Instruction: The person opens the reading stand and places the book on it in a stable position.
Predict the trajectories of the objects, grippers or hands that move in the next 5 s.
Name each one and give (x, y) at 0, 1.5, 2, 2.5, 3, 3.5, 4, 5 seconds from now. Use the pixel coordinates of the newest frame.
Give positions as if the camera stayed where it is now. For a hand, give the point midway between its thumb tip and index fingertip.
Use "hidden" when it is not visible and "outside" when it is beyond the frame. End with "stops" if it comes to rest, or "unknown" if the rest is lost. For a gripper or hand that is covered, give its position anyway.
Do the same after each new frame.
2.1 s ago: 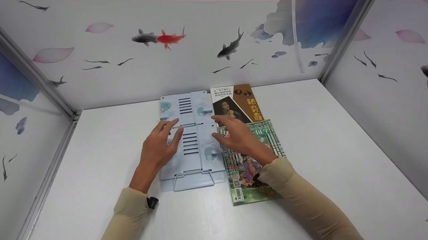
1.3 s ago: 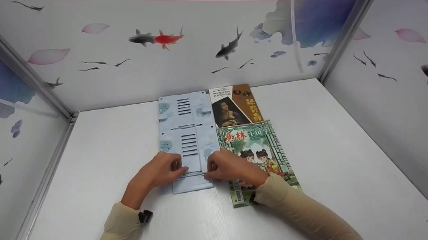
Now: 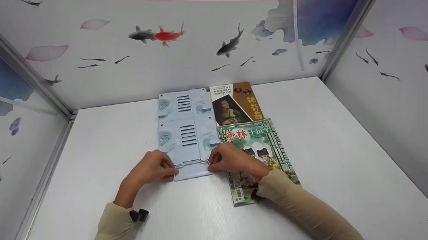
left hand: (180, 173) (178, 171) (179, 172) (183, 165) (170, 139) (166, 135) (164, 135) (160, 129)
right hand: (213, 168) (214, 165) (214, 167) (212, 165) (218, 136) (218, 132) (216, 131) (219, 124)

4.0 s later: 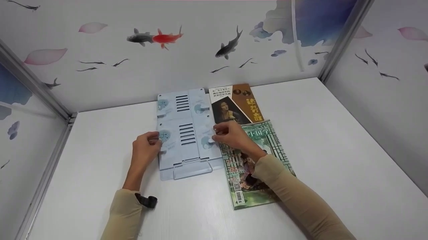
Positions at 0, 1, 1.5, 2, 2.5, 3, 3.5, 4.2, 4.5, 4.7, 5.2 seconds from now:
light blue folding reading stand: (189, 143) (188, 141) (187, 142) (187, 144) (187, 146) (188, 149) (188, 153) (186, 149) stops
left hand: (163, 138) (159, 131) (157, 132) (156, 141) (155, 146) (156, 147) (159, 139) (164, 127) (166, 125) (166, 123) (169, 115)
right hand: (216, 134) (218, 126) (220, 128) (222, 134) (224, 138) (228, 148) (228, 160) (219, 167) (216, 169) (213, 170) (206, 172)

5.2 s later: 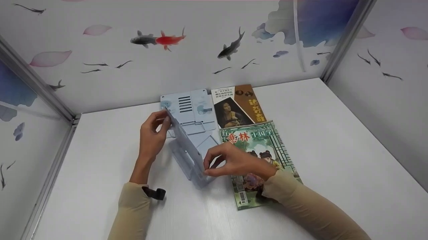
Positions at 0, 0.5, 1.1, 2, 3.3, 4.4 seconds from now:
light blue folding reading stand: (187, 148) (187, 148) (189, 149) (190, 151) (191, 151) (196, 150)
left hand: (173, 116) (180, 112) (186, 109) (195, 118) (195, 118) (204, 118)
right hand: (209, 172) (202, 177) (199, 179) (201, 179) (218, 162) (220, 161)

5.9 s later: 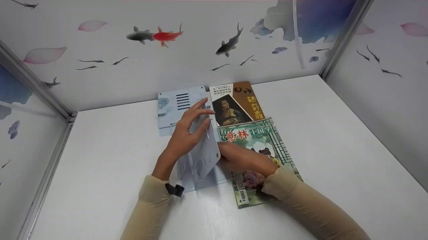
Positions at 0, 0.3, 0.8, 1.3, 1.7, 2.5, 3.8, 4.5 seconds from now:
light blue folding reading stand: (202, 148) (201, 148) (201, 145) (201, 144) (199, 145) (194, 149) (189, 139) (188, 140)
left hand: (215, 117) (212, 117) (201, 119) (198, 121) (192, 123) (174, 133) (166, 147) (163, 130)
right hand: (215, 159) (216, 158) (214, 158) (206, 170) (206, 171) (218, 166) (222, 133) (226, 130)

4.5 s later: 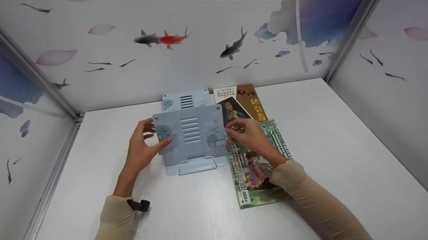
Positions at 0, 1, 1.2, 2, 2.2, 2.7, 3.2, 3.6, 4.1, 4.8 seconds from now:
green illustrated magazine: (261, 161) (261, 161) (263, 162) (267, 163) (267, 163) (267, 161) (266, 154) (260, 144) (247, 122) (229, 106)
left hand: (168, 131) (233, 150) (232, 155) (233, 155) (238, 157) (241, 154) (242, 147) (236, 140) (221, 126) (202, 117)
right hand: (229, 132) (277, 134) (282, 138) (285, 139) (286, 139) (287, 140) (286, 137) (282, 133) (277, 123) (264, 110)

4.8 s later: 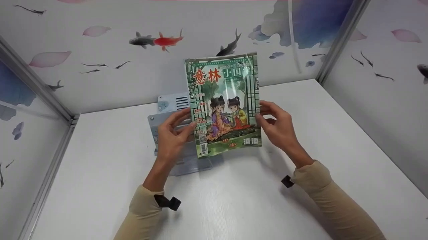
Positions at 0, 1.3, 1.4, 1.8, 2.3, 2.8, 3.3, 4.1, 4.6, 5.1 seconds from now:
light blue folding reading stand: (187, 141) (187, 141) (187, 141) (187, 141) (187, 141) (187, 141) (187, 141) (187, 141) (210, 153) (217, 152)
green illustrated magazine: (224, 106) (185, 101) (184, 98) (184, 98) (185, 98) (185, 98) (187, 107) (191, 119) stops
left hand: (197, 117) (154, 117) (154, 118) (154, 118) (154, 117) (154, 118) (159, 127) (164, 131) stops
right hand: (258, 110) (227, 104) (226, 101) (225, 100) (225, 100) (224, 100) (223, 105) (226, 116) stops

